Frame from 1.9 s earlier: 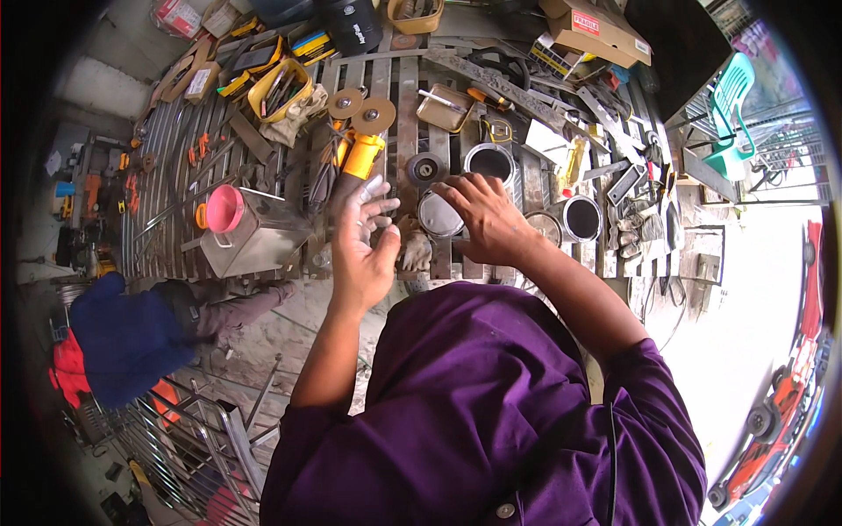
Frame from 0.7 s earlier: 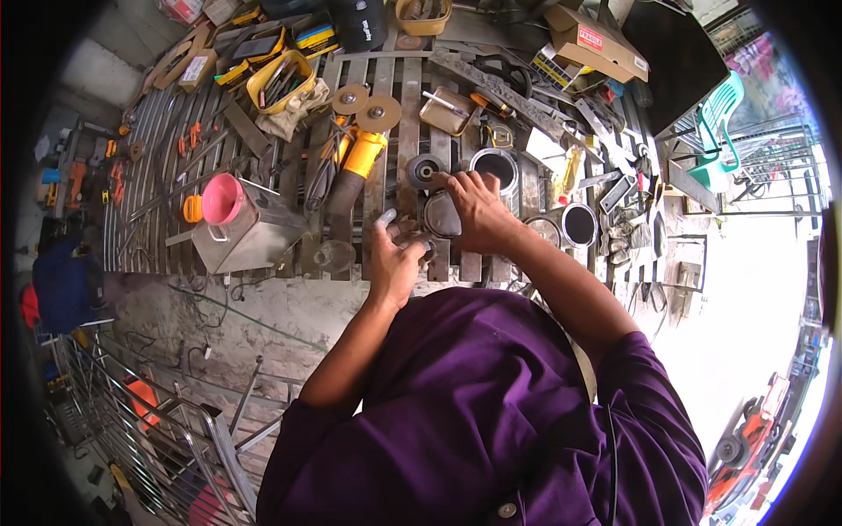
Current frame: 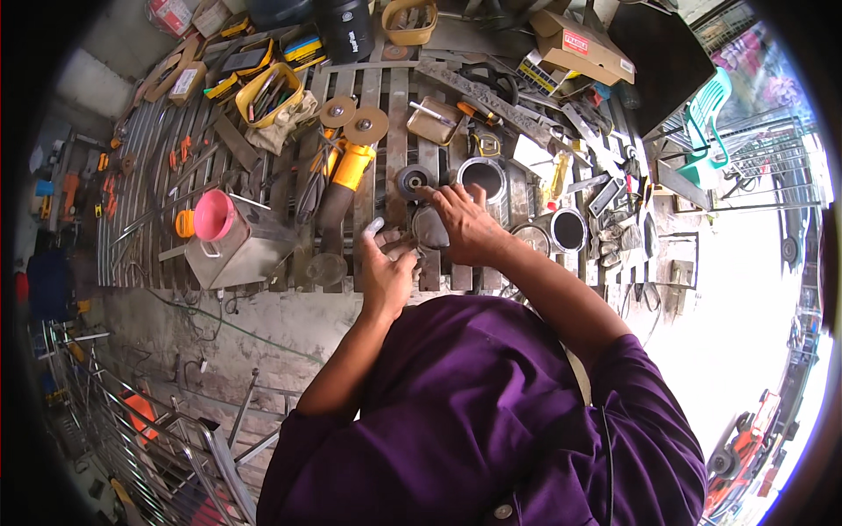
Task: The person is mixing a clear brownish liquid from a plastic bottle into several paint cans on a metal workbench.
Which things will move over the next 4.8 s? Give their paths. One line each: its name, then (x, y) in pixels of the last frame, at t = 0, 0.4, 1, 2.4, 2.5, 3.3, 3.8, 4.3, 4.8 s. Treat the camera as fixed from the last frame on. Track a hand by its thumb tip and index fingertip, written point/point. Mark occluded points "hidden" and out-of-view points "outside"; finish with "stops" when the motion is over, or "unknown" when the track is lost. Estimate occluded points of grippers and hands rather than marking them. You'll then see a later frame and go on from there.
dirty beige rag: (411, 261) (411, 261) (411, 261) (411, 261) (411, 261) (411, 261) (409, 259) (437, 270) (460, 270)
round paint can lid: (430, 227) (428, 232) (438, 231) (555, 233) (555, 234) (570, 231) stops
left hand: (412, 251)/(385, 220) (404, 256)/(382, 225) (421, 245)/(389, 214) (539, 230)/(564, 188) (538, 230)/(564, 188) (538, 241)/(537, 208) (402, 274)/(389, 266) (425, 308)/(430, 301) (450, 286)/(455, 255)
right hand: (450, 243)/(428, 190) (446, 253)/(423, 191) (444, 254)/(421, 199) (558, 242)/(581, 203) (557, 241)/(581, 202) (570, 232)/(599, 195) (480, 279)/(485, 251) (436, 287)/(427, 288) (450, 281)/(439, 289)

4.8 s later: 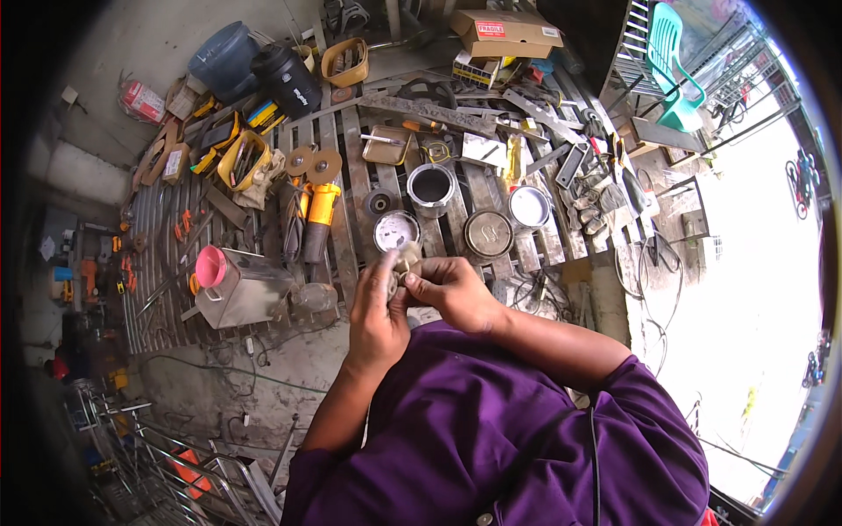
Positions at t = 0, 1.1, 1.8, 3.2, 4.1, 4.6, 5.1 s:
dirty beige rag: (405, 266) (466, 204) (421, 285) hidden (588, 201) hidden hidden
round paint can lid: (529, 206) (529, 206) (529, 206) (516, 225) (533, 208) stops
left hand: (404, 283)/(397, 253) (349, 259)/(430, 235) (396, 289)/(422, 273) (512, 222)/(487, 215) (506, 188)/(481, 173) (509, 209)/(500, 202) (510, 211)/(506, 203)
right hand: (404, 279)/(400, 289) (475, 166)/(448, 173) (414, 272)/(405, 259) (508, 222)/(532, 234) (562, 182)/(561, 200) (514, 213)/(531, 203) (522, 215)/(536, 206)

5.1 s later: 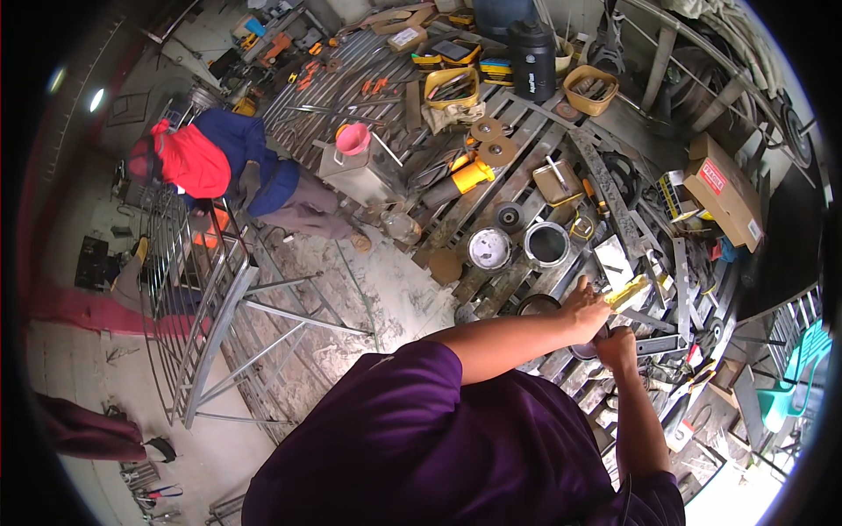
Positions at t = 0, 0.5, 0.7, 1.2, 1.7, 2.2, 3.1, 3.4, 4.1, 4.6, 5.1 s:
dirty beige rag: hidden hidden (655, 306) (628, 305) (599, 298) (561, 327) (567, 343) (552, 292) (537, 324) (488, 278) (411, 236)
left hand: (585, 322)/(590, 315) (614, 330)/(619, 289) (644, 299)/(664, 306) (618, 315)/(620, 301) (534, 234)/(590, 221) (513, 239)/(558, 254) (511, 269)/(561, 316) (486, 217)/(566, 300) (562, 301)/(605, 315) (494, 235)/(510, 258) (405, 237)/(411, 230)
right hand: (589, 335)/(606, 341) (642, 313)/(658, 312) (666, 322)/(690, 277) (619, 334)/(633, 350) (571, 352)/(600, 317) (575, 354)/(588, 357) (594, 374)/(589, 348) (491, 340)/(533, 301) (508, 337)/(562, 308) (452, 346)/(461, 330) (634, 335)/(644, 324)

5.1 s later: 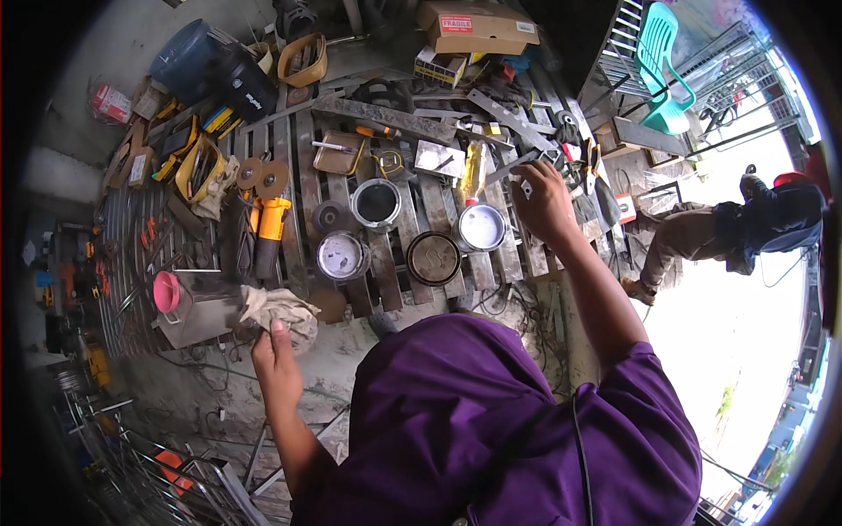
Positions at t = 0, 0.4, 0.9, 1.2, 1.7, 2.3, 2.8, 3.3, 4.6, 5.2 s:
clear plastic bottle of amber liquid: (472, 170) (469, 175) (506, 135) (473, 101) outside (339, 55) (384, 213) (380, 193) (345, 113) (335, 99)
red bottle cap: (471, 201) (472, 202) (534, 107) (516, 13) hidden outside (348, 135) hidden outside outside
dirty beige rag: (279, 316) (303, 293) (311, 294) stops
left hand: (276, 322)/(274, 311) (296, 302)/(266, 290) (294, 289)/(271, 268) (411, 193)/(378, 131) outside unknown
right hand: (514, 187)/(513, 172) (479, 181)/(458, 171) (510, 142)/(511, 122) (492, 95)/(469, 61) outside (299, 128)/(343, 67) (460, 190)/(353, 214) (424, 232)/(349, 167) (419, 177)/(321, 124) (410, 159)/(312, 105)

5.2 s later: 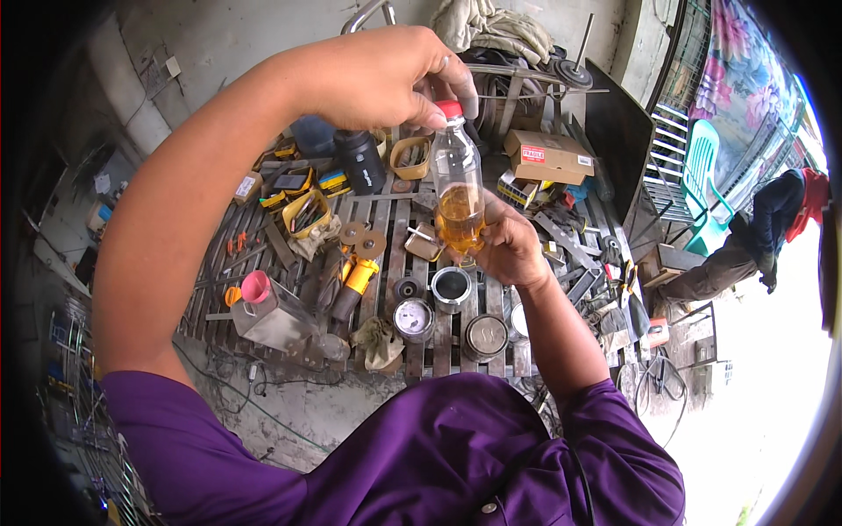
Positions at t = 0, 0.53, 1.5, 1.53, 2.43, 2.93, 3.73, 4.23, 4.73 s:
clear plastic bottle of amber liquid: (458, 192) (452, 186) (509, 238) (505, 244) (497, 278) (499, 277) (493, 275) (474, 205) (479, 179)
red bottle cap: (449, 109) (439, 117) (367, 231) (365, 250) (343, 355) (346, 355) (344, 353) (349, 350) (343, 355)
left hand: (456, 123)/(458, 110) (462, 110)/(409, 115) (375, 231)/(372, 209) (372, 252)/(369, 227) (347, 361)/(344, 348) stops
right hand: (494, 237)/(442, 192) (483, 231)/(441, 186) (516, 264)/(513, 237) (516, 268)/(514, 240) (527, 290)/(514, 267) (530, 289)/(517, 264) (513, 292)/(505, 267) (485, 249)/(468, 209) (491, 228)/(475, 182)

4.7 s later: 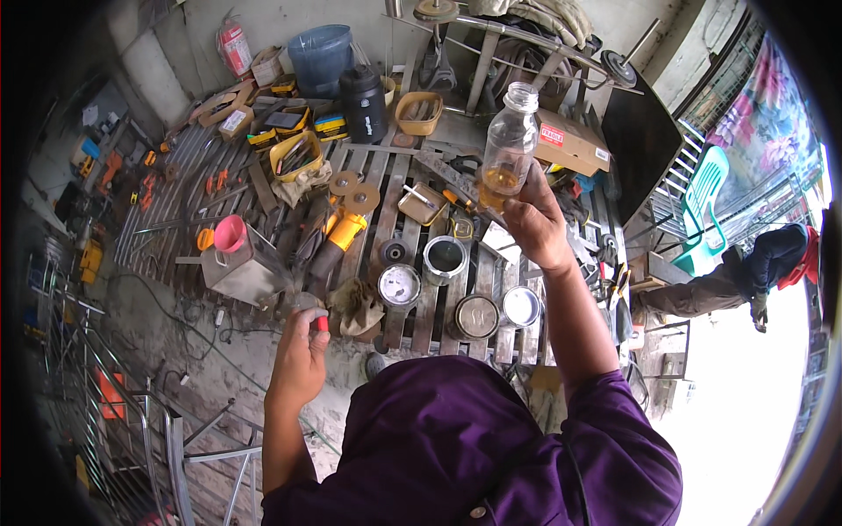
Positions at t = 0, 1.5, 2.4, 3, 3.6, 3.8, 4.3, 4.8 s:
clear plastic bottle of amber liquid: (508, 150) (492, 254) (520, 186) (527, 183) (438, 339) (445, 351) (483, 358) (503, 302)
red bottle cap: (321, 323) (323, 318) (328, 315) (330, 311) (403, 335) (412, 342) (459, 346) (431, 313)
left hand: (326, 331)/(322, 313) (327, 326)/(324, 307) (333, 323)/(329, 303) (333, 319)/(331, 299) (417, 349)/(402, 321) (424, 355)/(406, 331) (464, 359)/(465, 330) (446, 324)/(433, 300)
right hand: (512, 208)/(501, 153) (523, 272)/(516, 241) (516, 235)/(516, 181) (523, 236)/(522, 178) (451, 364)/(451, 317) (460, 372)/(461, 324) (496, 379)/(501, 331) (512, 346)/(503, 297)

